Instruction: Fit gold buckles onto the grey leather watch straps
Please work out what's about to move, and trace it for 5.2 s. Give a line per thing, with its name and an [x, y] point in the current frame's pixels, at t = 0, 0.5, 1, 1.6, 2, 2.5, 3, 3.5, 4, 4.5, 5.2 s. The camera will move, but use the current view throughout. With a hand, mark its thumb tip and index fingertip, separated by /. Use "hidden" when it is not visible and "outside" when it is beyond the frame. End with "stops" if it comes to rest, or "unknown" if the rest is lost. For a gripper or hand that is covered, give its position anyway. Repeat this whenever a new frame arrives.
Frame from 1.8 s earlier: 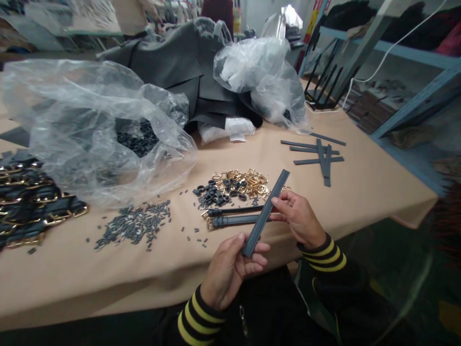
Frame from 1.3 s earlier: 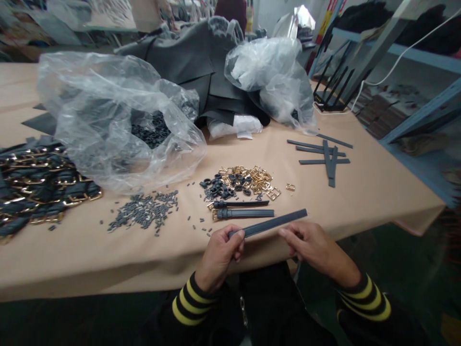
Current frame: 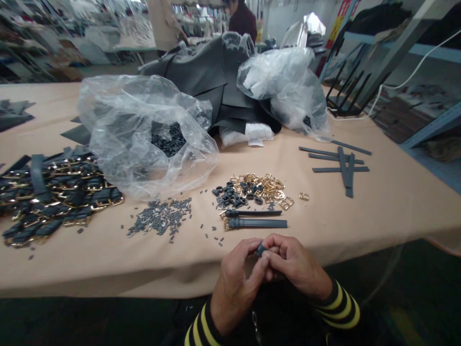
grey leather watch strap: [270, 255] [280, 242] [279, 229] [271, 237] [271, 245] [270, 243] [280, 238] [307, 224] [314, 226] [291, 241] [291, 240]
gold buckle: hidden hidden hidden hidden hidden hidden hidden hidden [275, 203] [271, 231] [269, 240]
grey keeper loop: hidden hidden hidden [251, 224] [257, 237] [262, 238] [271, 229] hidden hidden hidden hidden
left hand: [263, 256]/[266, 245] [238, 221]/[244, 218] [236, 194]/[237, 196] [255, 222]/[252, 220] [251, 237]/[257, 229] [263, 236]/[260, 238] [266, 225]/[266, 240] [273, 198]/[273, 202] [280, 198]/[276, 202] [275, 227]/[272, 231] [269, 243]/[271, 241]
right hand: [259, 254]/[261, 256] [272, 239]/[271, 242] [273, 220]/[270, 226] [265, 232]/[263, 241] [267, 239]/[267, 252] [267, 234]/[262, 235] [276, 234]/[275, 246] [300, 210]/[296, 215] [297, 212]/[294, 211] [273, 229]/[272, 232] [271, 234]/[272, 238]

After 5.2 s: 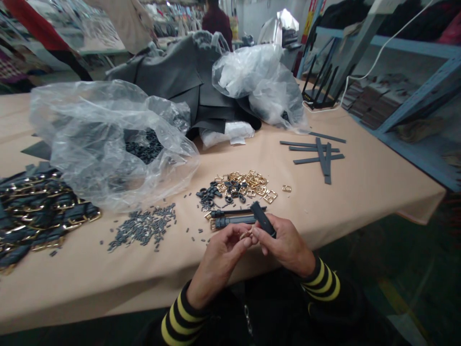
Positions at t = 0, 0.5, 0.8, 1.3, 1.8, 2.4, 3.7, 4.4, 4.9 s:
grey leather watch strap: [272, 233] [263, 243] [270, 241] [263, 237] [258, 248] [255, 239] [254, 241] [255, 243] [250, 242]
gold buckle: [251, 235] [241, 238] [243, 237] [248, 239] [240, 239] [250, 243] [247, 242] [252, 240] [247, 244]
left hand: [250, 239]/[253, 236] [243, 234]/[240, 229] [242, 232]/[240, 228] [246, 236]/[251, 229] [240, 232]/[243, 232] [251, 241]/[251, 237] [247, 238]/[241, 238] [251, 238]/[246, 239] [247, 241]/[243, 241]
right hand: [253, 229]/[255, 233] [252, 243]/[245, 243] [253, 237]/[251, 241] [259, 236]/[258, 240] [259, 249]/[256, 252] [249, 241]/[255, 243] [251, 242]/[250, 242] [252, 246]/[248, 235] [251, 245]/[250, 239]

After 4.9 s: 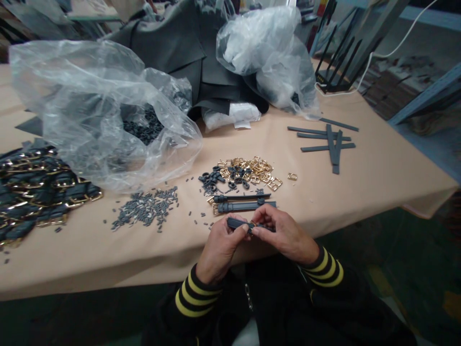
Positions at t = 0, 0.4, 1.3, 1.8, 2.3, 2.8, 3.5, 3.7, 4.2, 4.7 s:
grey leather watch strap: [254, 227] [253, 227] [264, 234] [264, 230] [246, 208] [243, 208] [257, 212] [257, 213] [256, 209] [259, 220]
gold buckle: [251, 229] [250, 231] [239, 235] [238, 230] [225, 218] [224, 218] [233, 223] [234, 225] [234, 227] [234, 229]
grey keeper loop: hidden hidden hidden hidden hidden [248, 184] [249, 219] [250, 220] [251, 225] [252, 224]
left hand: [251, 226]/[247, 226] [250, 224]/[247, 227] [250, 238]/[239, 239] [252, 232]/[246, 229] [240, 213]/[239, 219] [237, 213]/[237, 219] [244, 222]/[245, 228] [245, 224]/[247, 231] [242, 223]/[249, 229] [249, 227]/[247, 236]
right hand: [254, 230]/[254, 225] [253, 232]/[255, 226] [258, 237]/[257, 235] [256, 232]/[259, 236] [245, 180]/[247, 182] [251, 185]/[246, 186] [253, 219]/[254, 220] [252, 221]/[253, 221] [245, 229]/[244, 227] [271, 211]/[265, 202]

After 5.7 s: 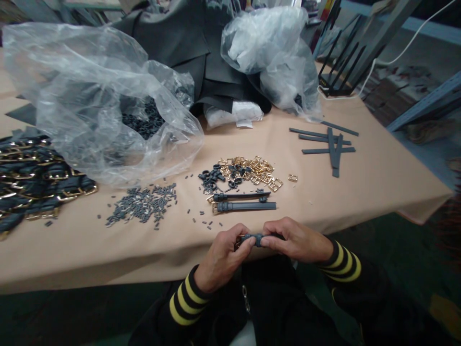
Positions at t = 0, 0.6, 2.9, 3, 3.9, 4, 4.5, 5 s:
grey leather watch strap: [265, 239] [245, 208] hidden hidden hidden hidden hidden hidden
grey leather watch strap: [332, 148] [332, 148] [328, 140] [327, 136] [274, 203] [284, 217] [268, 230] [263, 221]
left hand: [255, 240]/[251, 247] [244, 214]/[242, 202] unknown
right hand: [262, 242]/[273, 250] [242, 214]/[242, 215] [326, 150]/[332, 153] [316, 150]/[320, 156] [267, 216]/[259, 213] [265, 217]/[257, 220] [255, 225]/[254, 228] [250, 223]/[249, 222]

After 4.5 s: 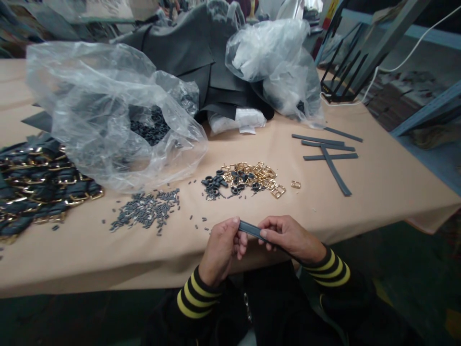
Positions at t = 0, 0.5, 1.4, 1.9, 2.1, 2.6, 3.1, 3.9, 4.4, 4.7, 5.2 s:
grey leather watch strap: [271, 239] [266, 228] [275, 218] [273, 214] [274, 222] [279, 228] [277, 223] [272, 222] [263, 223] [264, 219] [276, 218]
grey keeper loop: hidden hidden hidden [239, 208] [242, 209] [249, 223] [255, 218] [251, 213] [247, 220] [249, 218] [254, 220]
left hand: [242, 218]/[246, 236] [251, 229]/[256, 224] [235, 192]/[238, 195] [239, 209]/[236, 211] [243, 213]/[240, 212] [254, 225]/[252, 222] [249, 222]/[255, 212] [247, 213]/[247, 209] [249, 223]/[246, 224] [246, 219]/[247, 226] [243, 205]/[243, 207]
right hand: [258, 234]/[256, 236] [253, 231]/[251, 230] [257, 213]/[258, 223] [254, 215]/[248, 216] [254, 219]/[250, 222] [259, 228]/[262, 239] [257, 220]/[256, 232] [256, 218]/[251, 229] [251, 223]/[255, 232] [245, 224]/[245, 221] [260, 227]/[257, 227]

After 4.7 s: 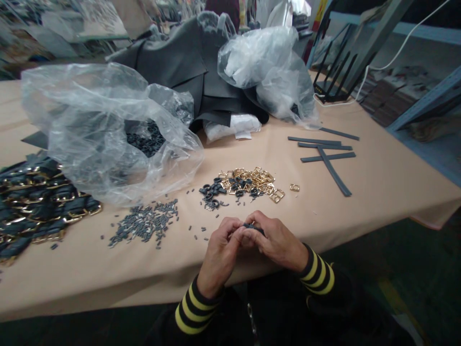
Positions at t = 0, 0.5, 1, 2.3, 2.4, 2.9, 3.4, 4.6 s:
grey leather watch strap: [259, 232] [265, 234] [312, 215] [283, 208] [285, 210] [281, 219] [273, 224] [271, 225]
gold buckle: [277, 195] [277, 195] [280, 192] hidden hidden [260, 215] [256, 220] [247, 226]
left hand: [245, 228]/[246, 235] [241, 213]/[242, 215] [277, 201]/[280, 202] [269, 210]/[274, 211] [271, 212]/[273, 213] [261, 217]/[261, 220] [250, 228]/[257, 227] [246, 225]/[248, 221]
right hand: [245, 233]/[245, 229] [261, 235]/[258, 235] [301, 197]/[300, 203] [274, 211]/[279, 213] [273, 212]/[278, 215] [262, 214]/[263, 216] [258, 217]/[254, 219] [254, 225]/[254, 227]

